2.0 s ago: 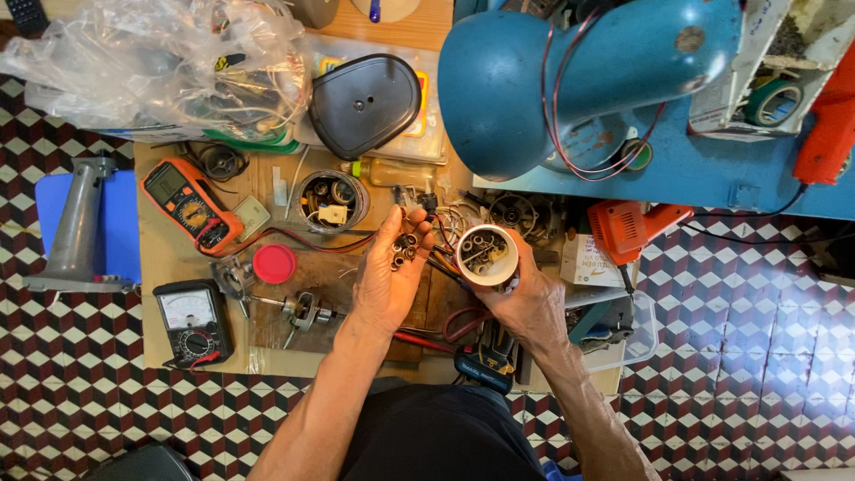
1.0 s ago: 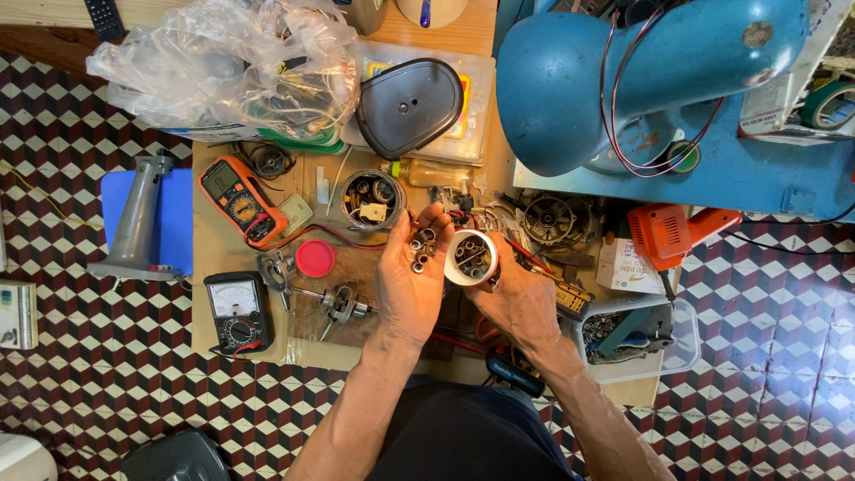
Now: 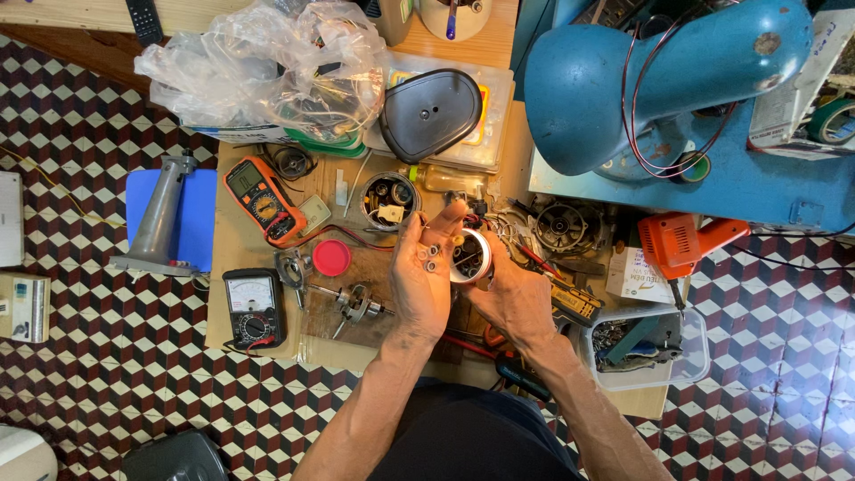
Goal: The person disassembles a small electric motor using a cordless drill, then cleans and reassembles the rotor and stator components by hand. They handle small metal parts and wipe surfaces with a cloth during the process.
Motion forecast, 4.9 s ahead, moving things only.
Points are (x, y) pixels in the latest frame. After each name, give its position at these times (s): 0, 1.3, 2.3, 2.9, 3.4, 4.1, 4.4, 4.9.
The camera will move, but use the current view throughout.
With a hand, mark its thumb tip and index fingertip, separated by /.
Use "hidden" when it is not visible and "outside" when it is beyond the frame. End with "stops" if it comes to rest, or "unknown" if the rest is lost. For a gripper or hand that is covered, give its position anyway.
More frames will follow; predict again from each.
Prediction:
white plastic jar with red label: (470, 258) (468, 257) (494, 264) (517, 263) (742, 207) (757, 176) stops
small thin washer: hidden hidden (451, 249) (472, 243) (490, 238) (493, 248) (479, 254) hidden
small stained white cloth: hidden hidden hidden hidden hidden (567, 278) (518, 301) (511, 309)
left hand: (412, 219)/(442, 208) (413, 210)/(429, 217) (445, 206)/(459, 204) (467, 203)/(487, 199) (486, 194)/(498, 197) (487, 209)/(498, 214) (473, 217)/(487, 216) (457, 241)/(478, 234)
right hand: (456, 283)/(478, 232) (453, 281)/(477, 232) (473, 285)/(502, 238) (489, 278)/(522, 237) (686, 208)/(726, 205) (560, 271)/(559, 261) (523, 275)/(529, 259) (481, 280)/(482, 275)

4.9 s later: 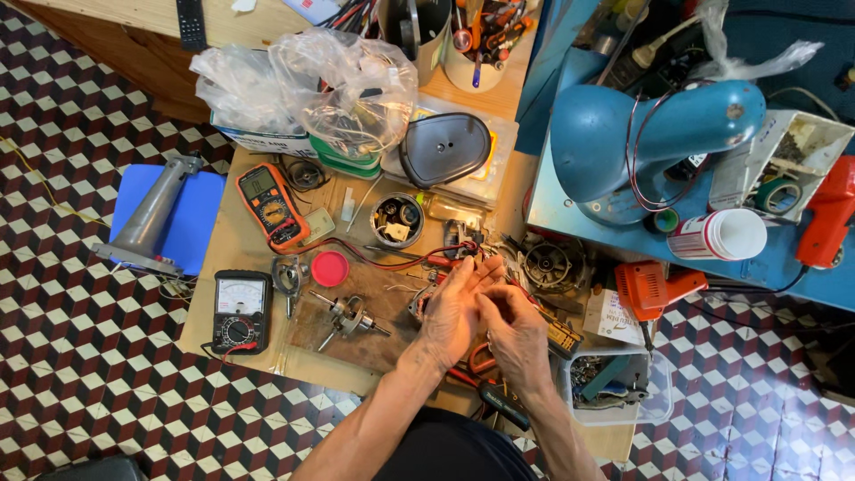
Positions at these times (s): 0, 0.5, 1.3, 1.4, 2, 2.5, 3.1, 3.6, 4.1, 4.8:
motor rotor with steel shaft: (351, 315) (351, 315) (351, 315) (351, 315) (351, 315) (351, 315) (356, 330) (363, 338) (368, 342) (374, 346)
metal motor end bracket with bolts: (347, 317) (347, 317) (347, 317) (347, 317) (347, 317) (347, 317) (352, 324) (357, 321) (359, 319) (364, 316)
round pink plastic lid: (330, 269) (330, 269) (330, 269) (330, 269) (330, 269) (330, 269) (330, 269) (335, 288) (343, 294) (328, 281)
left hand: (464, 262)/(482, 260) (445, 311)/(454, 304) (425, 357)/(433, 345) (420, 368)/(426, 360) (357, 401)/(367, 387) (326, 352)/(327, 349) (333, 314)/(334, 315) (342, 338)/(341, 332) (348, 338)/(347, 330) (354, 327)/(354, 319)
right hand: (482, 299)/(483, 295) (478, 309)/(479, 301) (463, 369)/(458, 357) (466, 372)/(461, 363) (381, 392)/(382, 369) (367, 362)/(377, 345) (356, 348)/(371, 329) (354, 352)/(375, 340) (358, 352)/(383, 346) (363, 352)/(392, 353)

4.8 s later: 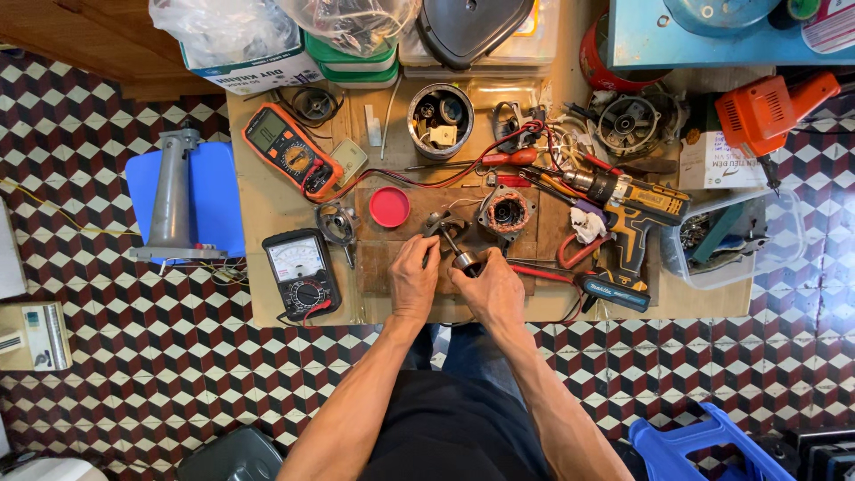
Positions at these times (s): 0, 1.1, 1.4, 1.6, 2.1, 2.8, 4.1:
motor rotor with steel shaft: (464, 259) (467, 261) (470, 259) (471, 260) (473, 258) (477, 264) (468, 279)
metal motor end bracket with bolts: (442, 231) (437, 243) (443, 244) (442, 244) (444, 243) (435, 242) (440, 250)
left hand: (434, 246)/(432, 238) (408, 249)/(412, 245) (401, 246)/(402, 246) (399, 246)/(400, 244) (397, 240)/(403, 236) (432, 197)/(435, 196) (433, 209)/(431, 217)
right hand: (454, 269)/(481, 261) (460, 269)/(481, 265) (465, 268)/(485, 268) (466, 267)/(484, 272) (468, 266)/(487, 269) (476, 273)/(479, 268) (465, 294)/(486, 274)

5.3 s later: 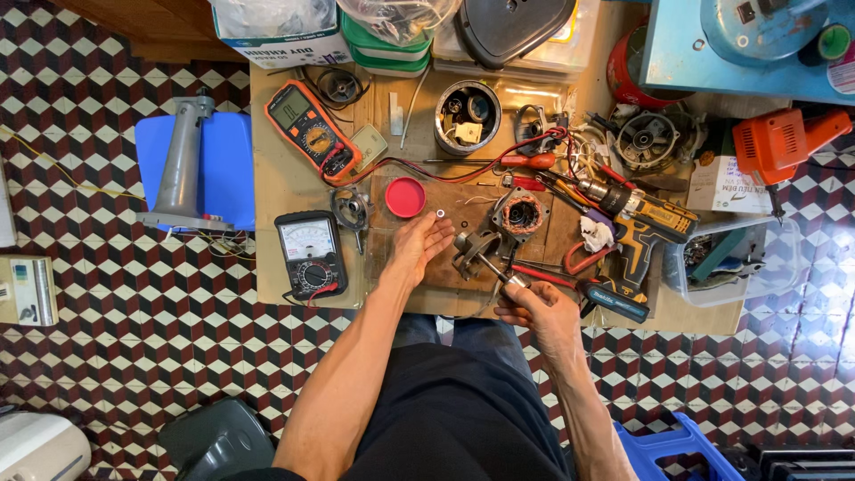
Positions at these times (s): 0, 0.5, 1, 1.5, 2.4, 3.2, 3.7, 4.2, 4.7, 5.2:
motor rotor with steel shaft: (513, 282) (491, 290) (490, 285) (493, 286) (491, 288) (496, 291) (501, 289) (500, 294) (553, 295) (545, 277)
metal motor end bracket with bolts: (476, 253) (458, 251) (457, 246) (449, 253) (445, 258) (446, 262) (447, 259) (445, 261) (381, 245) (452, 252)
left hand: (431, 214)/(437, 217) (446, 208)/(453, 213) (450, 213)/(454, 220) (447, 214)/(448, 227) (441, 212)/(445, 223) (449, 219)/(442, 238) (448, 219)/(442, 236) (451, 223)/(443, 239) (382, 206)/(386, 219) (457, 208)/(459, 211)
right hand: (514, 286)/(510, 291) (506, 283)/(490, 295) (495, 282)/(490, 292) (490, 302)/(507, 272) (491, 277)/(492, 286) (492, 291)/(509, 288) (493, 305)/(513, 285) (492, 311)/(512, 292) (546, 309)/(566, 292) (539, 289)/(554, 280)

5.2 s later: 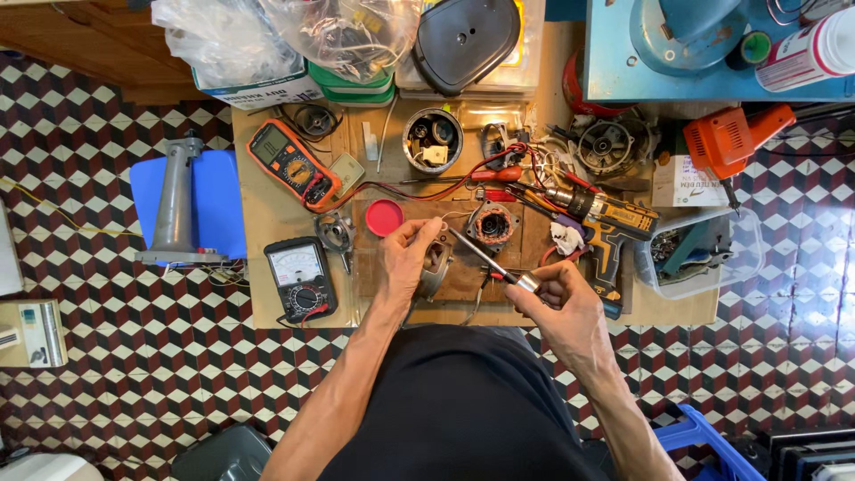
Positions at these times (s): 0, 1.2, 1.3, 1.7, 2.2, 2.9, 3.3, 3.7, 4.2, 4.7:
motor rotor with steel shaft: (521, 281) (518, 274) (517, 273) (513, 275) (498, 270) (490, 274) (489, 273) (492, 269) (493, 262) (498, 270)
metal motor end bracket with bolts: (434, 265) (431, 268) (431, 268) (430, 264) (427, 266) (423, 266) (424, 259) (417, 259) (437, 272) (428, 281)
left hand: (434, 223)/(438, 225) (432, 222)/(445, 228) (432, 223)/(446, 228) (434, 222)/(442, 225) (430, 220)/(432, 215) (419, 221)/(418, 221) (420, 219)/(418, 218) (421, 218)/(431, 216) (451, 236)/(453, 239) (429, 242)/(442, 243)
right hand: (515, 292)/(531, 283) (507, 285)/(522, 276) (506, 286)/(522, 276) (502, 288)/(520, 274) (499, 274)/(508, 275) (490, 273)/(500, 273) (488, 273)/(498, 273) (496, 266)/(500, 271) (485, 275)/(500, 261) (515, 260)/(500, 268)

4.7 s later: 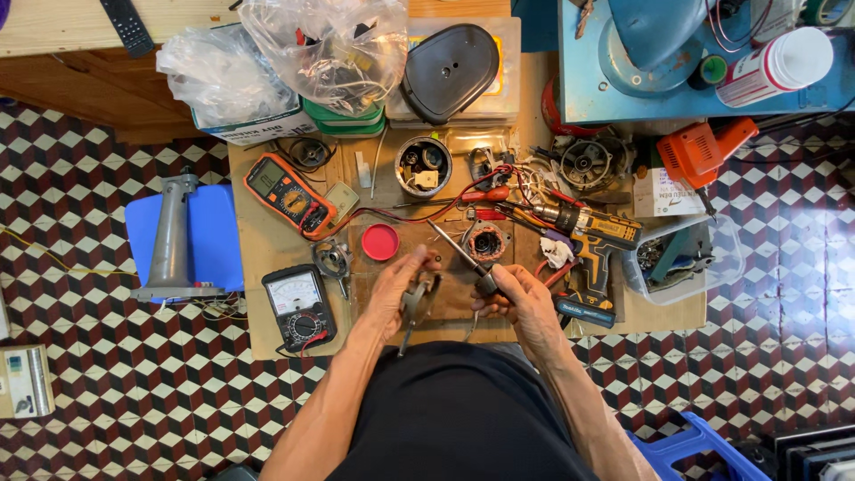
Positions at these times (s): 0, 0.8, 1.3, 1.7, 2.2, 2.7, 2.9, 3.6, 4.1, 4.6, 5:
motor rotor with steel shaft: (485, 281) (533, 298) (530, 254) (526, 253) (522, 255) (511, 251) (504, 245) (492, 223) (476, 229) stops
small dark piece of sandpaper: hidden hidden hidden hidden hidden (415, 172) (417, 179) (435, 166) (435, 161) (435, 170) (432, 177)
left hand: (418, 258)/(431, 259) (413, 209)/(407, 202) (428, 185)/(425, 173) (425, 192)/(416, 187) (426, 181)/(424, 180) (407, 178)/(402, 177) (408, 183)/(402, 172) (428, 184)/(427, 174) (419, 171)/(410, 159) (416, 175)/(425, 161) (423, 179)/(430, 174)
right hand: (500, 270)/(487, 279) (554, 292)/(537, 296) (549, 247)/(537, 255) (542, 247)/(529, 252) (539, 250)/(525, 255) (528, 244)/(516, 248) (518, 239)/(506, 245) (502, 217)/(496, 218) (487, 225)/(482, 229) (496, 225)/(484, 234) (474, 240)/(483, 230)

